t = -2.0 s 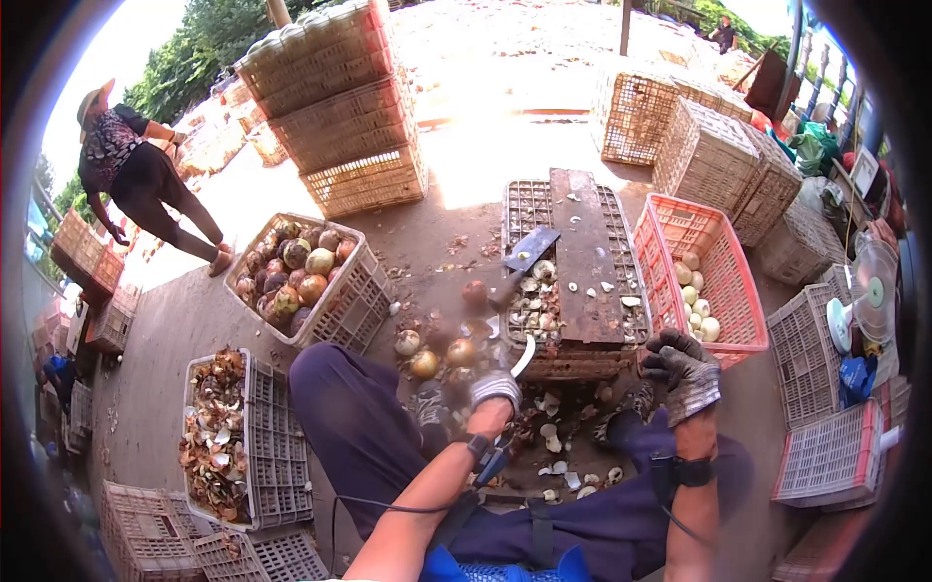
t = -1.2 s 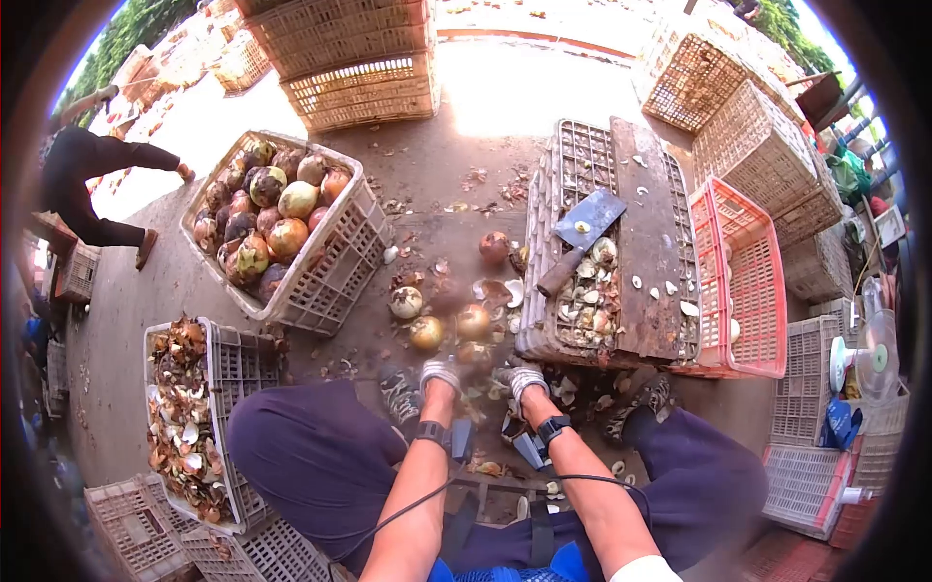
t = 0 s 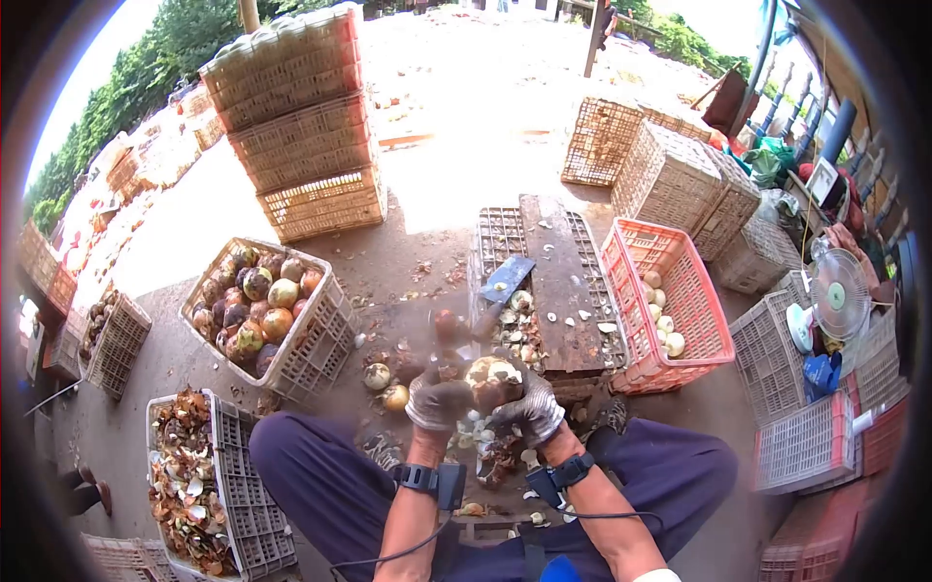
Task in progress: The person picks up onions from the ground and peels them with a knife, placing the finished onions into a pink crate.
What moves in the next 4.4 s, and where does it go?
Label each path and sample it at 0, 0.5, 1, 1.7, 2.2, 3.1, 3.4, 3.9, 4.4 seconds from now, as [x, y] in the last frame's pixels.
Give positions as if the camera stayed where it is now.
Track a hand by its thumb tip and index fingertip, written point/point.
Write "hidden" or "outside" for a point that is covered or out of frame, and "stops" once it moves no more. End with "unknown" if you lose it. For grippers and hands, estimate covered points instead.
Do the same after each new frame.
large onion: [492, 380] [577, 360] [580, 354] [579, 354] [580, 349] [580, 336] [580, 335] [581, 341] [578, 331]
small curved peeling knife: hidden [517, 392] [548, 381] [558, 380] [557, 372] [564, 361] [563, 356] [556, 361] [559, 352]
left hand: [465, 387]/[466, 369] [533, 409]/[516, 392] [553, 405]/[539, 403] [554, 402]/[538, 401] [544, 406]/[542, 399] [551, 404]/[542, 402] [551, 392]/[543, 389] [554, 402]/[540, 408] [551, 393]/[544, 395]
right hand: [497, 417]/[492, 358] [558, 384]/[581, 340] [560, 375]/[589, 340] [566, 376]/[585, 344] [571, 370]/[598, 329] [576, 332]/[584, 322] [580, 340]/[586, 334] [576, 360]/[586, 317] [574, 341]/[577, 322]

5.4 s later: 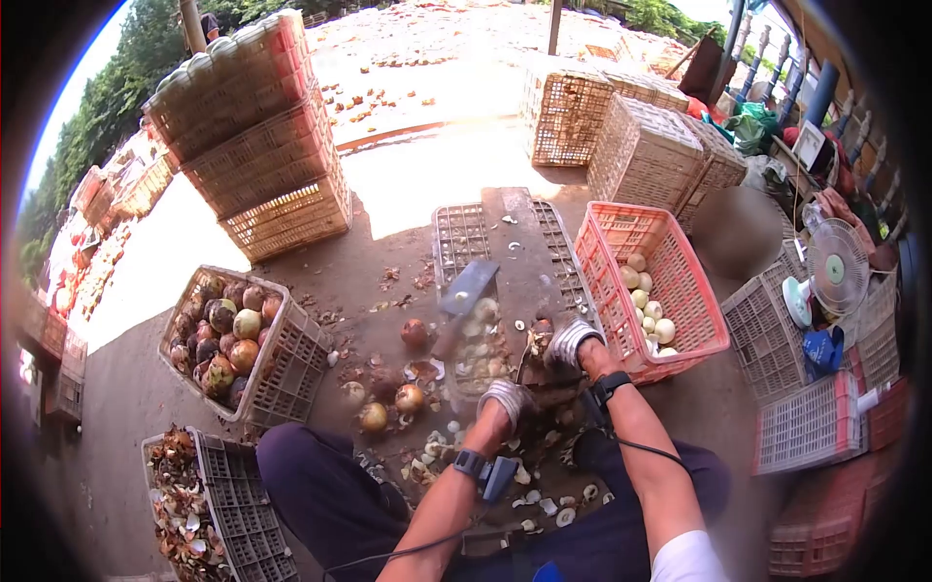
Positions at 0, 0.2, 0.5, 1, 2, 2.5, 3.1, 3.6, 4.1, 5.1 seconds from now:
large onion: [542, 340] [545, 347] [545, 351] [533, 339] hidden hidden hidden [436, 413] [463, 410] [529, 393]
small curved peeling knife: [523, 361] [525, 371] [524, 373] hidden hidden hidden hidden [393, 388] [434, 401] [481, 376]
left hand: [533, 410]/[534, 405] [528, 413]/[531, 404] [509, 402]/[511, 393] [497, 399]/[497, 391] [483, 404]/[482, 395] [475, 412]/[474, 404] [425, 426]/[423, 417] [428, 434]/[421, 428] [443, 443]/[437, 437] [508, 415]/[507, 401]
right hand: [545, 343]/[547, 337] [549, 368]/[546, 331] [544, 361]/[551, 324] [528, 358]/[531, 344] [493, 383]/[489, 346] [484, 402]/[476, 351] [462, 438]/[448, 370] [446, 451]/[437, 377] [473, 451]/[462, 376] [518, 412]/[529, 376]

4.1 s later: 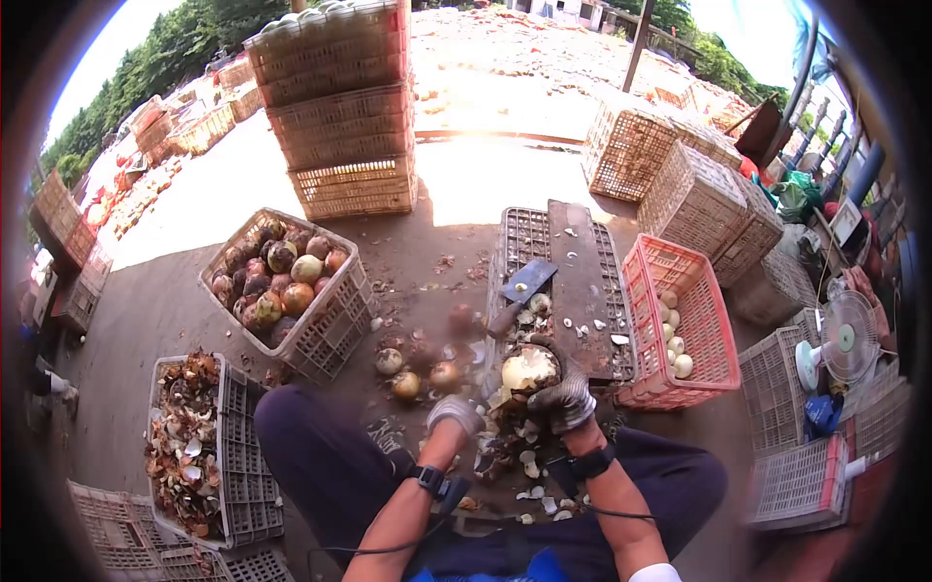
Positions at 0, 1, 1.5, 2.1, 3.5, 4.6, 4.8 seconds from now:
large onion: [529, 370] [570, 379] [597, 363] [602, 354] [596, 352] [597, 359] [597, 360]
small curved peeling knife: [485, 371] [537, 353] [551, 333] [534, 339] stops
cleaver with wooden handle: [524, 287] [524, 287] [524, 287] [525, 285] [584, 353] [567, 347] [569, 347]
left hand: [481, 413]/[474, 408] [552, 393]/[552, 381] [564, 358]/[557, 351] [518, 347]/[508, 340] [556, 422]/[552, 412] [549, 399]/[551, 394] [558, 401]/[555, 397]
right hand: [533, 405]/[531, 342] [559, 392]/[572, 366] [589, 373]/[607, 347] [601, 353]/[612, 343] [597, 348]/[614, 342] [604, 356]/[613, 344] [603, 361]/[613, 345]

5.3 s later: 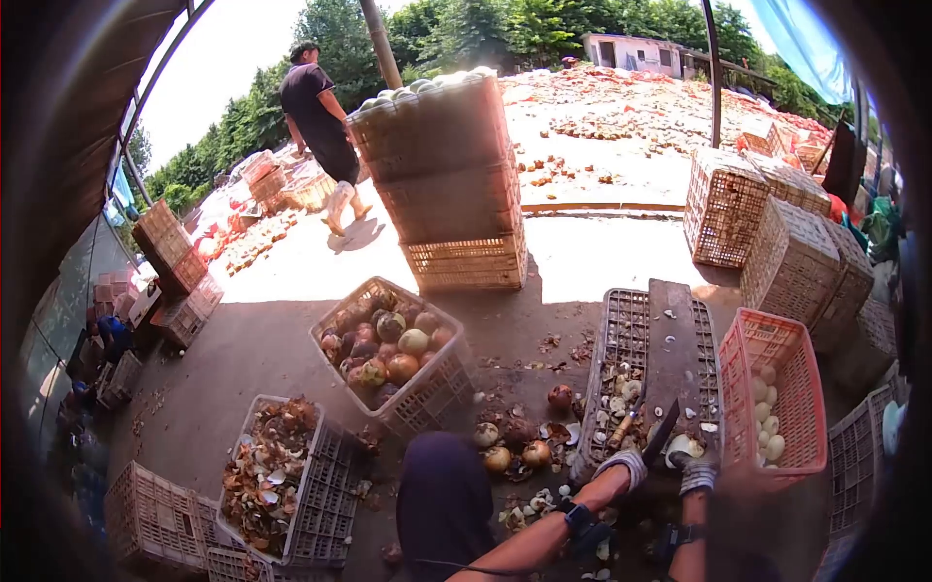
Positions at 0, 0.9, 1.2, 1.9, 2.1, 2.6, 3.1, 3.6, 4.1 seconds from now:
large onion: [684, 451] [706, 456] [689, 464] [665, 477] [654, 492] [670, 517] [663, 523] [664, 523] [653, 522]
small curved peeling knife: [623, 426] [623, 426] [637, 407] [633, 430] [640, 453] [644, 507] [626, 508] [624, 516] [625, 529]
cleaver with wooden handle: [661, 434] [621, 360] stops
left hand: [629, 469]/[639, 462] [622, 392]/[620, 380] [645, 422]/[639, 401] [639, 451]/[645, 445] [643, 483]/[649, 473] [633, 533]/[622, 524] [612, 525]/[605, 521] [610, 541]/[606, 531] [607, 542]/[604, 533]
right hand: [670, 455]/[693, 433] [718, 464]/[712, 451] [681, 484]/[695, 457] [659, 501]/[676, 464] [643, 507]/[664, 472] [644, 528]/[680, 486] [638, 545]/[676, 492] stops

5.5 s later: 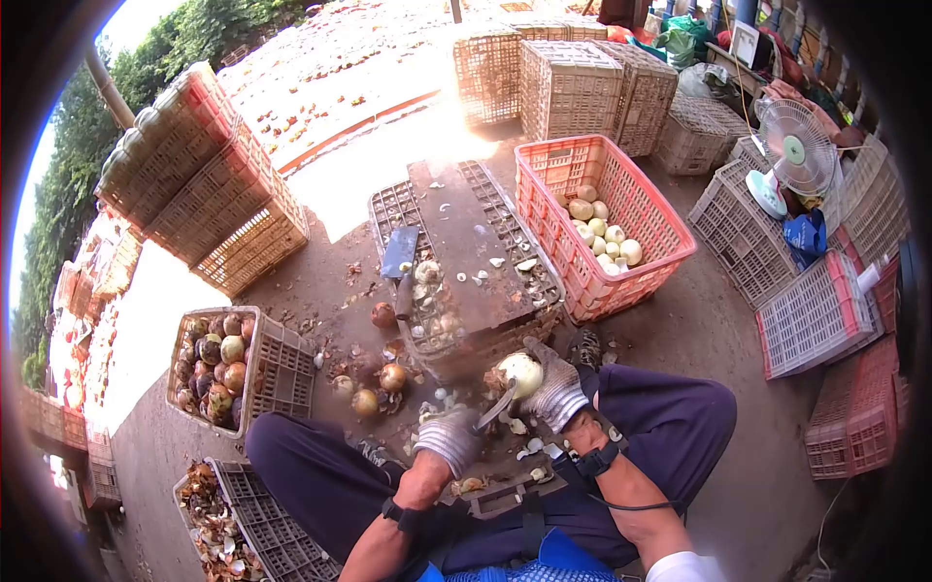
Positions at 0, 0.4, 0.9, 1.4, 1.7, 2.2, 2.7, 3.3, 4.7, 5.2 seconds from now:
large onion: [515, 377] [520, 376] [518, 381] [518, 387] [522, 383] [495, 404] [502, 387] [480, 390] [505, 392] [507, 391]
small curved peeling knife: [495, 407] [483, 394] [477, 395] [470, 391] [462, 381] [453, 387] [434, 380] [419, 370] [488, 370] [495, 370]
left hand: [487, 434]/[476, 426] [482, 423]/[477, 424] [484, 434]/[479, 432] [473, 431]/[471, 430] [471, 428]/[473, 424] [462, 411]/[462, 409] [455, 396]/[461, 398] [461, 403]/[457, 388] [477, 401]/[476, 380] [477, 393]/[477, 383]
right hand: [500, 409]/[516, 345] [506, 414]/[522, 346] [503, 422]/[513, 350] [513, 418]/[517, 356] [520, 420]/[520, 350] [489, 441]/[489, 371] [497, 431]/[498, 356] [476, 431]/[485, 358] [491, 406]/[496, 381] [502, 410]/[498, 376]

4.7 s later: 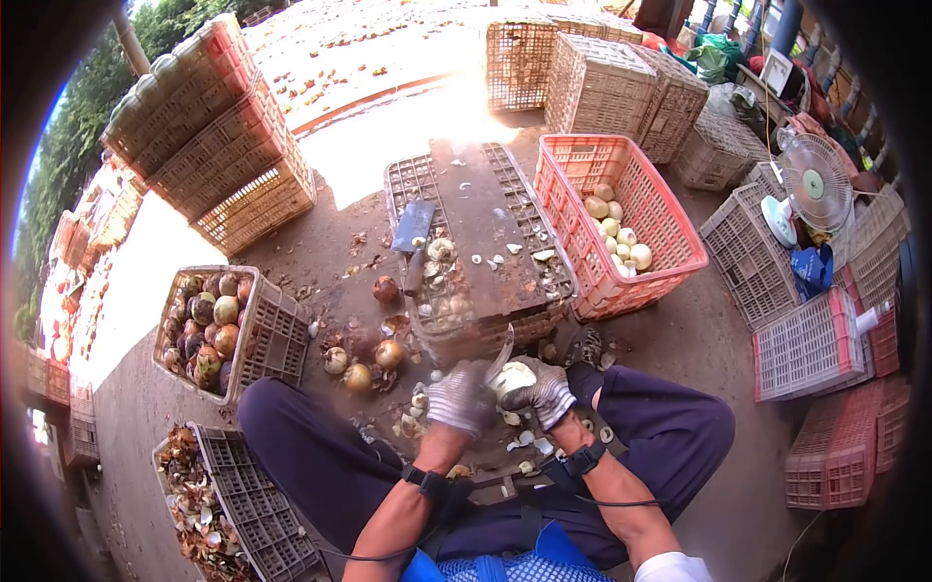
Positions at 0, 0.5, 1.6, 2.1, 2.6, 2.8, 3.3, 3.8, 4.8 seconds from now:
large onion: [514, 383] [516, 381] [515, 387] [516, 387] [526, 369] [509, 378] [506, 398] [524, 380] [531, 373]
small curved peeling knife: [499, 358] [507, 359] [480, 401] [463, 380] [443, 367] [464, 363] [483, 386] [505, 396] [480, 376]
left hand: [485, 389]/[486, 367] [486, 381]/[486, 371] [464, 422]/[456, 414] [481, 426]/[481, 416] [474, 407]/[475, 392] [493, 414]/[494, 393] [480, 408]/[475, 380] [485, 421]/[480, 413] [475, 413]/[463, 409]
right hand: [499, 396]/[506, 371] [508, 401]/[507, 365] [533, 392]/[503, 369] [530, 402]/[507, 360] [550, 366]/[523, 352] [522, 389]/[504, 365] [527, 383]/[496, 374] [539, 414]/[519, 348] [518, 405]/[531, 342]

